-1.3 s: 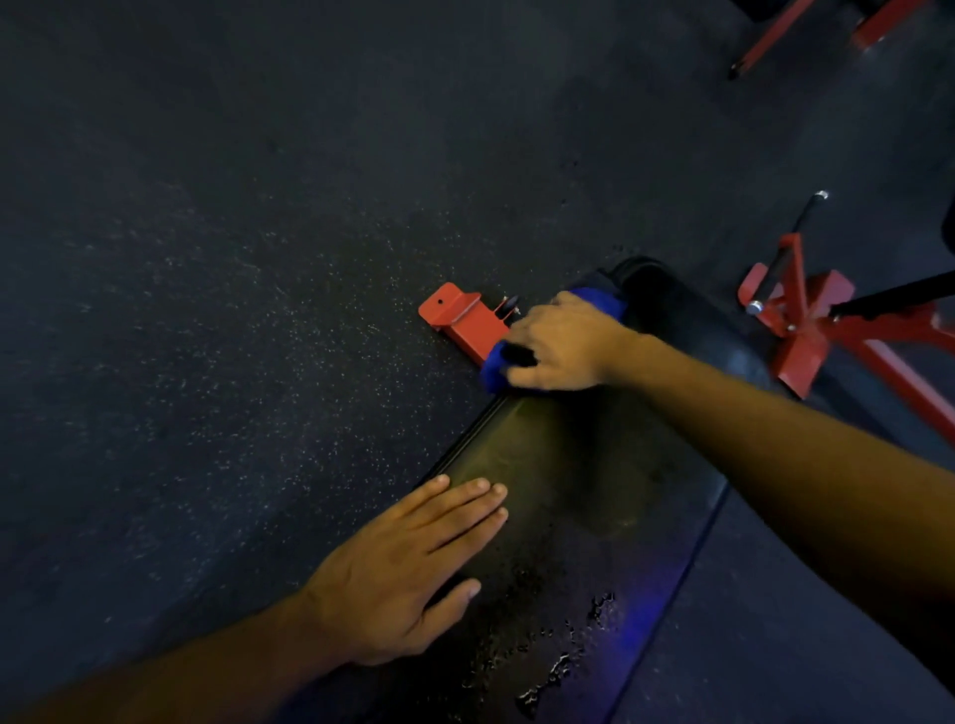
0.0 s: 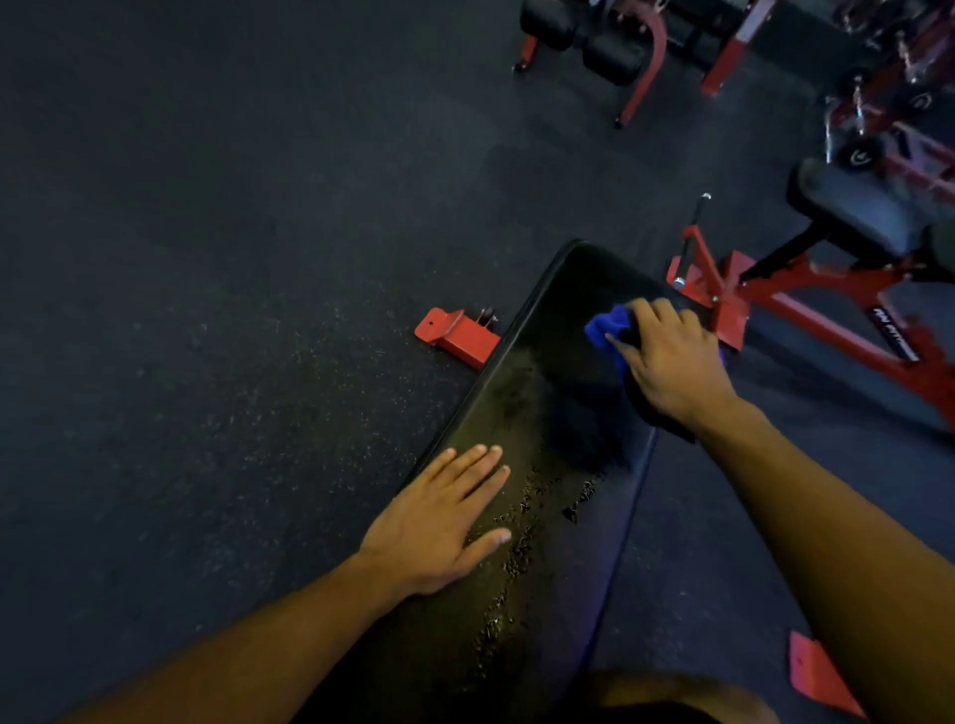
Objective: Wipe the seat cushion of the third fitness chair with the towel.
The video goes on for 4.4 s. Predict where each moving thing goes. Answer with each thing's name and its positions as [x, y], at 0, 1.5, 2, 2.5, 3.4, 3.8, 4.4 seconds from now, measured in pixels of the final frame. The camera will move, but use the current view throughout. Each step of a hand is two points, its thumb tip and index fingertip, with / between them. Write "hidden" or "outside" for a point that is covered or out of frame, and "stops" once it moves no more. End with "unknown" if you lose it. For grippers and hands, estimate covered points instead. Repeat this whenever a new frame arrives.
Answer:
blue and black towel: [634, 355] [499, 345] [631, 372] [657, 466] [639, 457] [606, 563] [624, 473]
left hand: [507, 528]/[507, 461] [492, 519]/[498, 468] [503, 525]/[504, 472] [510, 541]/[522, 487] stops
right hand: [614, 342]/[630, 319] [441, 387]/[451, 377] [643, 348]/[639, 350] [638, 471]/[673, 449] [595, 472]/[631, 438] [550, 594]/[571, 523] [583, 484]/[605, 437]

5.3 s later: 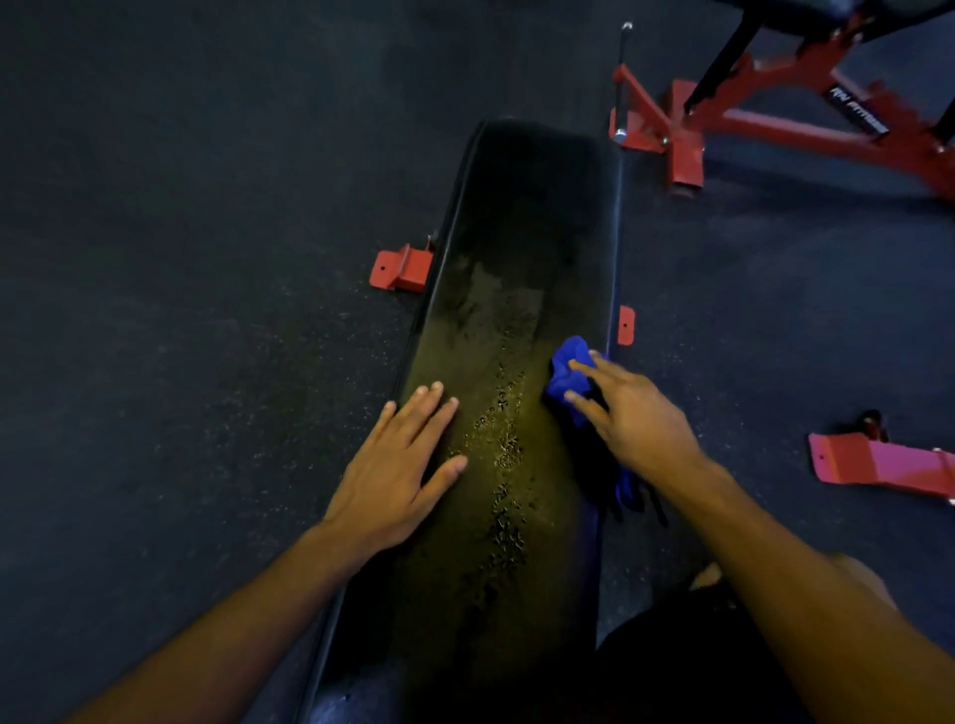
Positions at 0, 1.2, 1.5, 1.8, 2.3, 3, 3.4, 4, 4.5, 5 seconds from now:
blue and black towel: [585, 400] [550, 312] [475, 312] [554, 327] [531, 345] [608, 500] [602, 491] [596, 547] [601, 537] [453, 358]
left hand: [462, 457]/[455, 398] [438, 445]/[435, 400] [437, 448]/[434, 402] [438, 448]/[435, 402] [445, 457]/[436, 406] [497, 521]/[497, 449] [492, 512]/[495, 448] [493, 512]/[494, 447] [489, 511]/[493, 450] [457, 593]/[442, 515]
right hand: [567, 383]/[574, 348] [513, 317]/[508, 272] [428, 349]/[411, 303] [518, 336]/[502, 289] [482, 363]/[469, 317] [586, 539]/[614, 488] [587, 488]/[618, 449] [571, 564]/[607, 514] [571, 580]/[597, 518] [447, 398]/[410, 357]

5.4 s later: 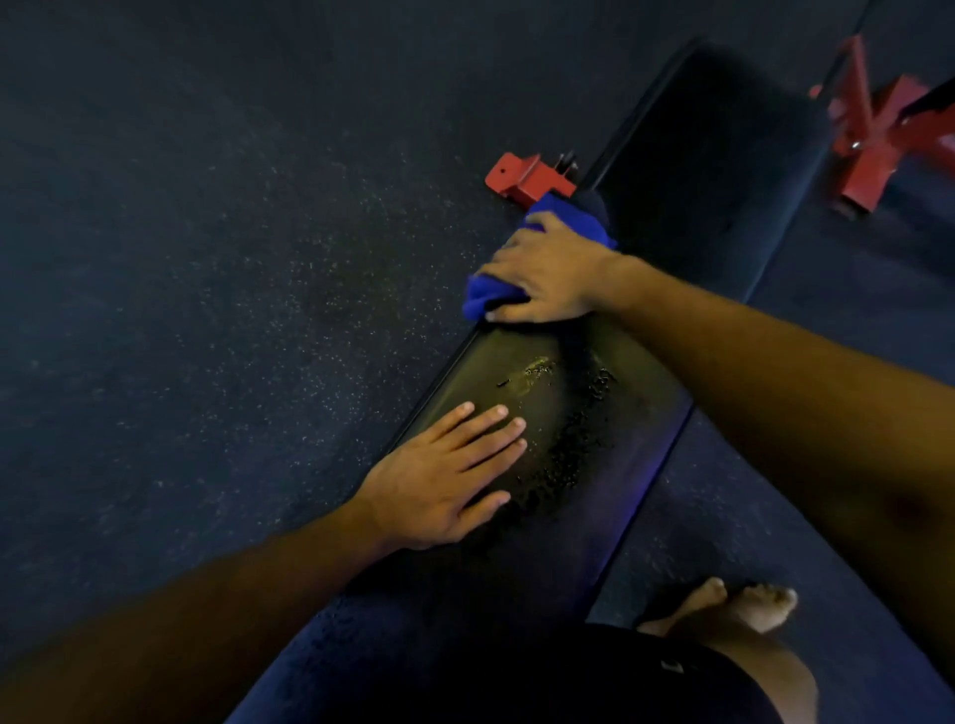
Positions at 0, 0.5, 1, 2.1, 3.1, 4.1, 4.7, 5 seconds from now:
blue and black towel: [537, 254] [469, 327] [488, 318] [658, 412] [641, 365] [528, 376] [665, 560] [629, 564]
left hand: [503, 487]/[517, 435] [501, 482]/[515, 433] [502, 482]/[514, 431] [503, 494]/[515, 446] [475, 520]/[494, 460] [469, 517]/[491, 459] [475, 526]/[498, 467] [474, 529]/[496, 468]
right hand: [489, 311]/[490, 275] [419, 386]/[419, 367] [428, 375]/[422, 350] [623, 380]/[661, 340] [628, 377]/[638, 329] [466, 390]/[444, 340] [684, 537]/[689, 517] [632, 551]/[653, 523]

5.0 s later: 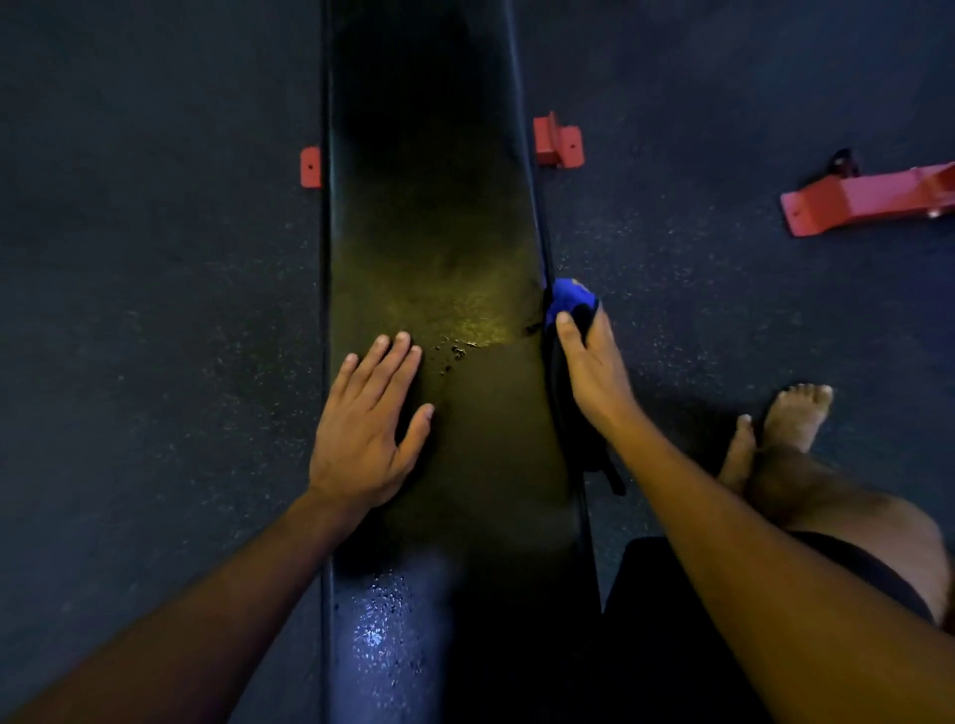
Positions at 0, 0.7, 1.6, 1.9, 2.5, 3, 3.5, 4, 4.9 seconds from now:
blue and black towel: [570, 336] [560, 343] [566, 420] [497, 311] [354, 321] [394, 270] [425, 314] [329, 329] [350, 282]
left hand: [423, 403]/[410, 348] [428, 402]/[412, 346] [425, 402]/[410, 345] [407, 539]/[370, 467] [419, 552]/[368, 484] [420, 554]/[366, 484] [417, 553]/[369, 484] [411, 555]/[370, 489] [408, 552]/[367, 487]
right hand: [558, 321]/[567, 292] [551, 321]/[569, 297] [563, 435]/[568, 388] [499, 346]/[488, 273] [325, 372]/[287, 338] [380, 310]/[338, 274] [432, 338]/[370, 308] [286, 432]/[299, 391] [305, 323]/[300, 289]

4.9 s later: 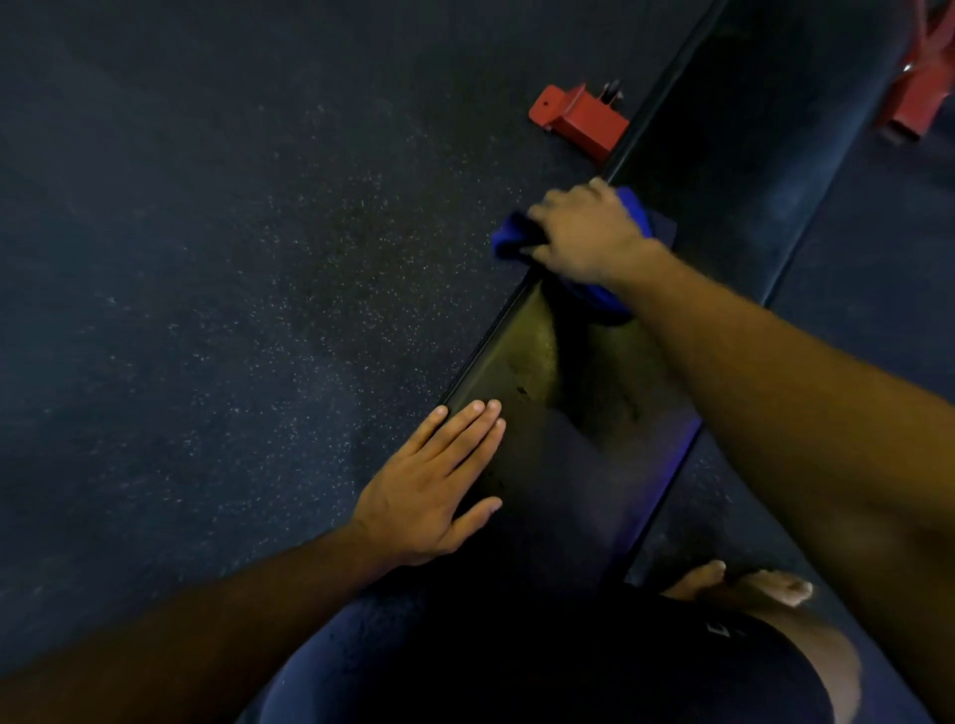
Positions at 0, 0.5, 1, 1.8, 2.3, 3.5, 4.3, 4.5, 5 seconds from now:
blue and black towel: [585, 251] [580, 298] [674, 400] [636, 477] [630, 470] [648, 481] outside [614, 590] outside
left hand: [495, 491]/[494, 418] [491, 488]/[492, 420] [496, 492]/[498, 421] [641, 379]/[663, 334] [642, 376]/[666, 330] [638, 382]/[660, 333] [644, 392]/[666, 339] [603, 463]/[632, 397] [495, 621]/[523, 543]
right hand: [527, 254]/[538, 223] [561, 296]/[559, 259] [625, 415]/[657, 363] [594, 494]/[636, 434] [591, 492]/[635, 432] [605, 487]/[654, 438] [557, 710]/[572, 697] [616, 584]/[646, 577] outside

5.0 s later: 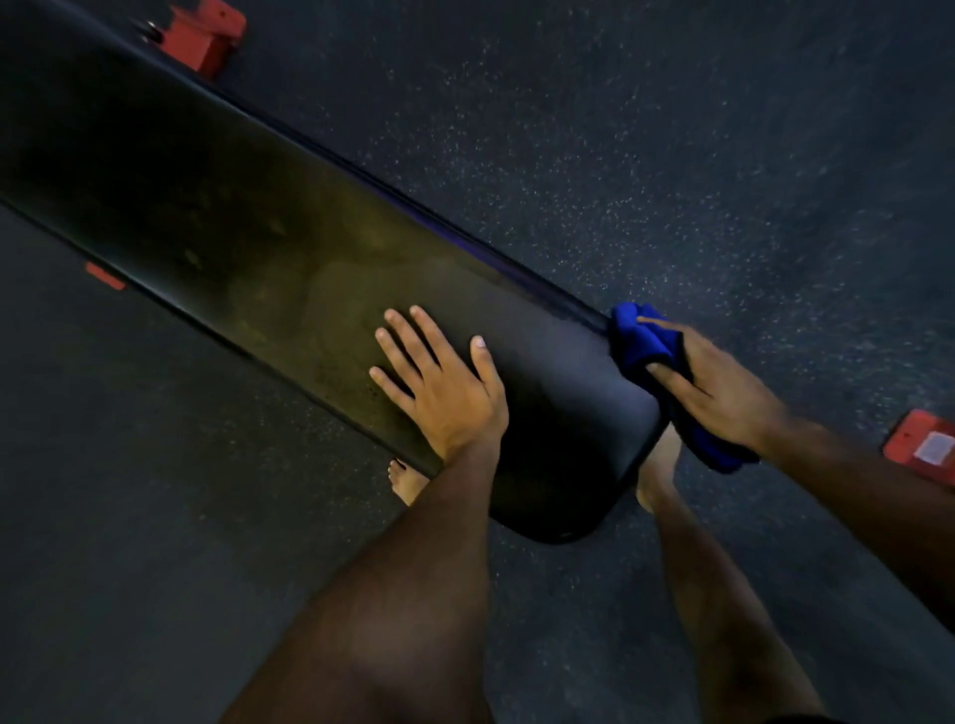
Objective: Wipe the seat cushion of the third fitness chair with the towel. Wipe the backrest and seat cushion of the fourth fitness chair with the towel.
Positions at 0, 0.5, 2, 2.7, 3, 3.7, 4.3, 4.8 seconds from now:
blue and black towel: [664, 370] [425, 220] hidden outside outside outside [244, 362] [358, 432]
right hand: [646, 366]/[640, 323] [435, 238]/[433, 192] unknown

